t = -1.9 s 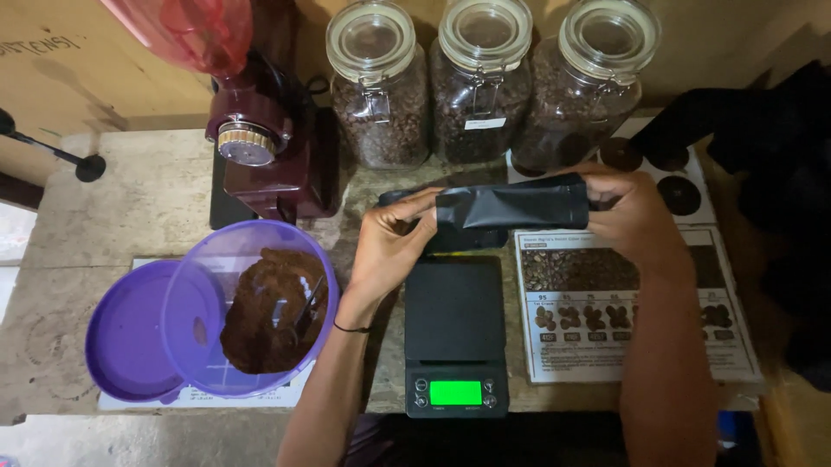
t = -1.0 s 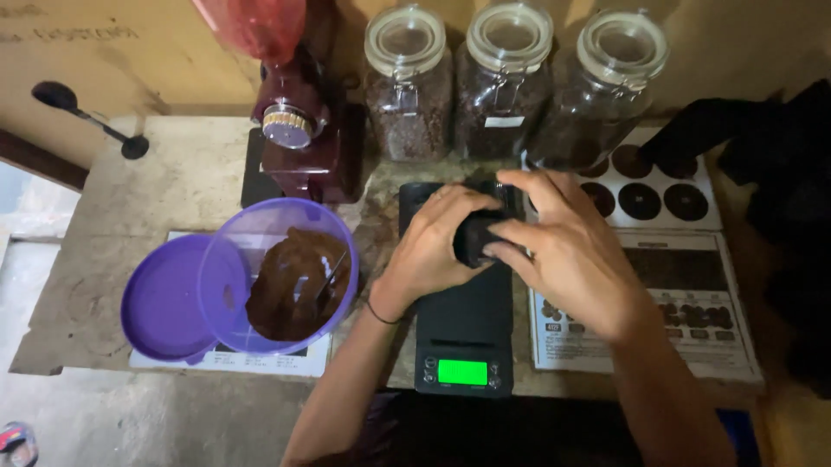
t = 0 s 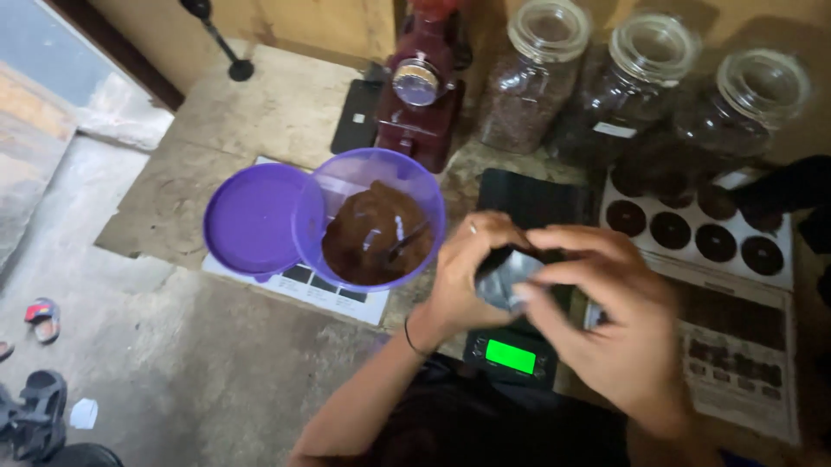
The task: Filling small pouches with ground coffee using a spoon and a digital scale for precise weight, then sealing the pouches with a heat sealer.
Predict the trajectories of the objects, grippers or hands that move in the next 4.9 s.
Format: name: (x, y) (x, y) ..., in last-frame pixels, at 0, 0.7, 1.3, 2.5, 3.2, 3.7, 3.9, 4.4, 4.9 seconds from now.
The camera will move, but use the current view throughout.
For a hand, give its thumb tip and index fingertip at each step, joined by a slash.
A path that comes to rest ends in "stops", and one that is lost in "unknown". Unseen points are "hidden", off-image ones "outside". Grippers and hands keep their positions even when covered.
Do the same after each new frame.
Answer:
black stand-up pouch: (506, 276) (290, 300) (284, 281) (290, 270) (292, 256) (298, 234) (302, 231) (294, 239) (281, 257)
dark long-handled spoon: (406, 243) (399, 247) (365, 192) (393, 230) (379, 201) (379, 168) (367, 176) (316, 224) (360, 191)
left hand: (537, 284)/(526, 247) (320, 311)/(296, 271) (314, 303)/(285, 249) (317, 293)/(284, 241) (319, 283)/(284, 237) (328, 245)/(282, 221) (330, 241)/(284, 222) (328, 260)/(281, 225) (312, 256)/(273, 237)
right hand: (522, 283)/(534, 276) (399, 238)/(407, 232) (359, 184)/(348, 183) (379, 214)/(381, 220) (380, 166)/(383, 171) (385, 131)/(385, 141) (368, 145)/(367, 154) (331, 220)/(311, 223) (346, 187)/(337, 187)

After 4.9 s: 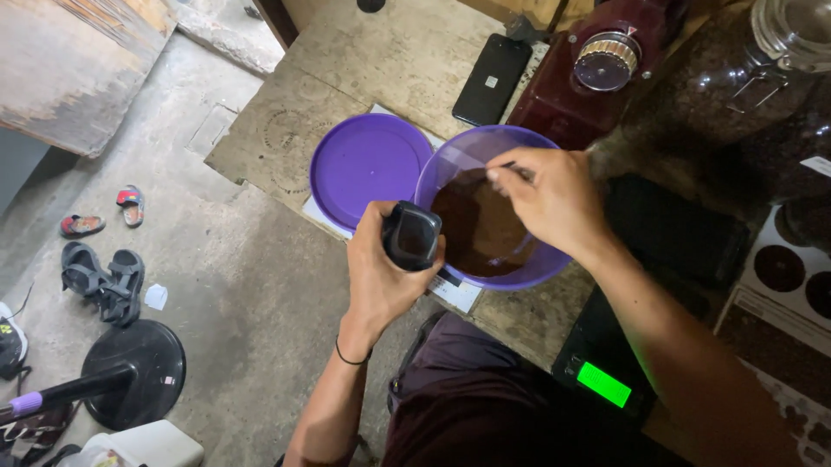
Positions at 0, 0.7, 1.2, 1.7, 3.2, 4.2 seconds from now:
black stand-up pouch: (412, 237) (430, 225) (439, 219) (428, 224) (437, 213) (417, 237)
dark long-handled spoon: (500, 176) (525, 201) (528, 167) (491, 210) (556, 162) (531, 167)
left hand: (443, 242)/(409, 215) (454, 251)/(417, 204) (461, 238)/(425, 207) (459, 236)/(419, 206) (461, 222)/(425, 198) (448, 243)/(408, 212)
right hand: (495, 173)/(484, 172) (551, 168)/(543, 170) (573, 139)/(557, 144) (538, 204)/(534, 205) (610, 124)/(599, 134) (551, 156)/(545, 152)

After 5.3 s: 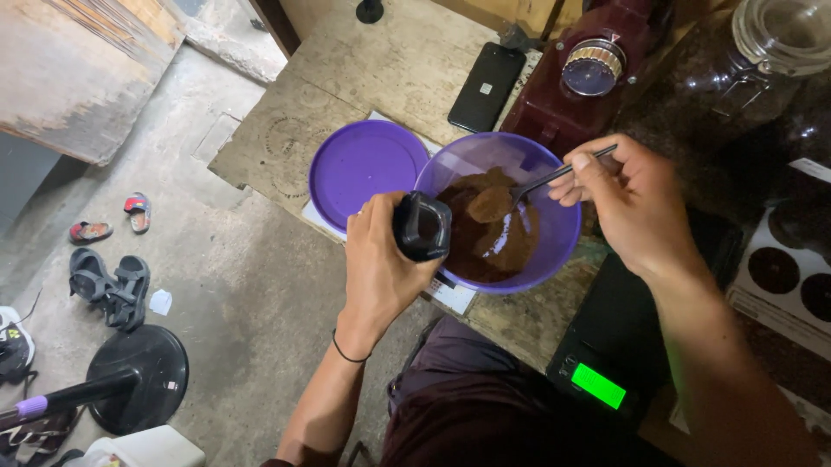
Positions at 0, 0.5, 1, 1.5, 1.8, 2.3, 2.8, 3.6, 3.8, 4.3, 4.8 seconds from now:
black stand-up pouch: (419, 228) (429, 221) (415, 238) (474, 328) (563, 323) (678, 281) (742, 296) (721, 313) (730, 312) (726, 313) (716, 320)
dark long-handled spoon: (534, 184) (509, 180) (509, 199) (518, 214) (534, 213) (530, 218) stops
left hand: (439, 237)/(410, 207) (451, 228)/(416, 203) (444, 241)/(405, 214) (532, 355)/(516, 307) (608, 343)/(590, 291) (736, 330)/(687, 247) (695, 279)/(704, 267) (687, 365)/(701, 295) (692, 358)/(718, 300) (669, 320)/(668, 312) (671, 313)/(673, 315)
right hand: (576, 153)/(568, 162) (550, 153)/(547, 157) (564, 196)/(555, 189) (519, 219)/(517, 214) (611, 205)/(604, 202) (726, 346)/(764, 298) (763, 319)/(765, 317) (771, 330)/(761, 332) (774, 334)/(764, 339) (782, 332)/(778, 339) (730, 336)/(739, 351)

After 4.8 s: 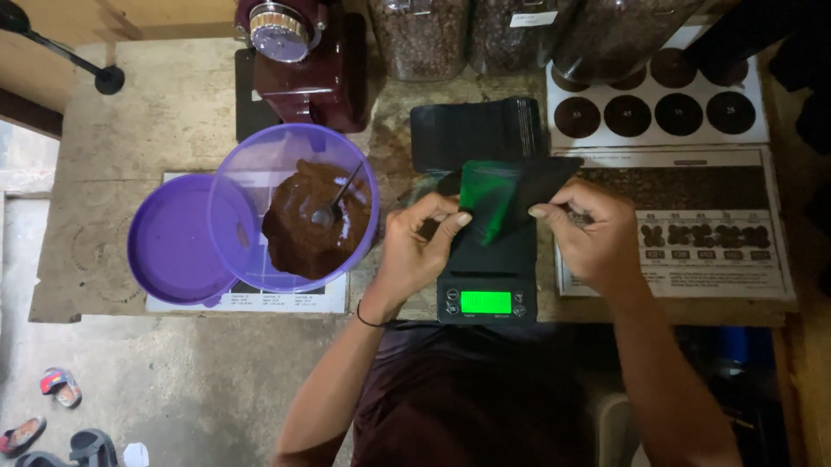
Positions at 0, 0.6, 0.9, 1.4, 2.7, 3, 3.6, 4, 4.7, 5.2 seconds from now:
black stand-up pouch: (509, 197) (505, 207) (509, 200) (508, 201) (352, 314) (234, 350) (207, 314) (207, 305) (212, 298) (201, 284)
dark long-handled spoon: (340, 195) (340, 195) (340, 195) (340, 195) (340, 195) (336, 199) (321, 188) (323, 166) (327, 210) (329, 169)
left hand: (469, 213)/(469, 214) (465, 223)/(465, 209) (427, 215)/(431, 182) (422, 210)/(422, 184) (412, 319)/(358, 271) (279, 348)/(244, 313) (254, 313)/(202, 273) (249, 311)/(201, 263) (254, 318)/(205, 263) (242, 282)/(188, 273)
right hand: (532, 203)/(545, 211) (528, 210)/(530, 205) (596, 185)/(572, 203) (581, 192)/(565, 214) (383, 325)/(393, 314) (320, 186)/(311, 177) (277, 203)/(266, 192) (284, 168)/(280, 169) (273, 207)/(274, 219) (285, 145)/(286, 148)

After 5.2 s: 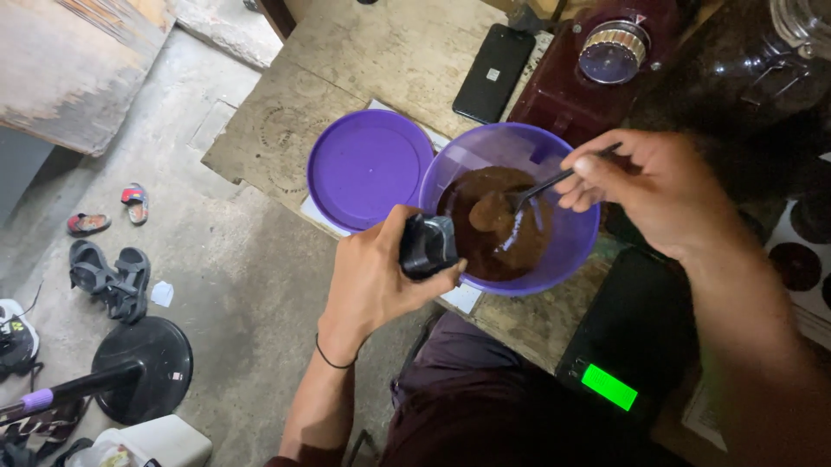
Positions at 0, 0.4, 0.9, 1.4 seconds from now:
black stand-up pouch: (426, 245) (434, 243) (416, 253) (445, 297)
dark long-handled spoon: (541, 187) (510, 192) (517, 190) (512, 240)
left hand: (463, 265)/(418, 229) (469, 257)/(421, 231) (456, 270)/(410, 232) (500, 317)/(453, 271)
right hand: (573, 166)/(562, 165) (542, 172)/(531, 174) (573, 184)/(562, 180) (532, 246)/(527, 244)

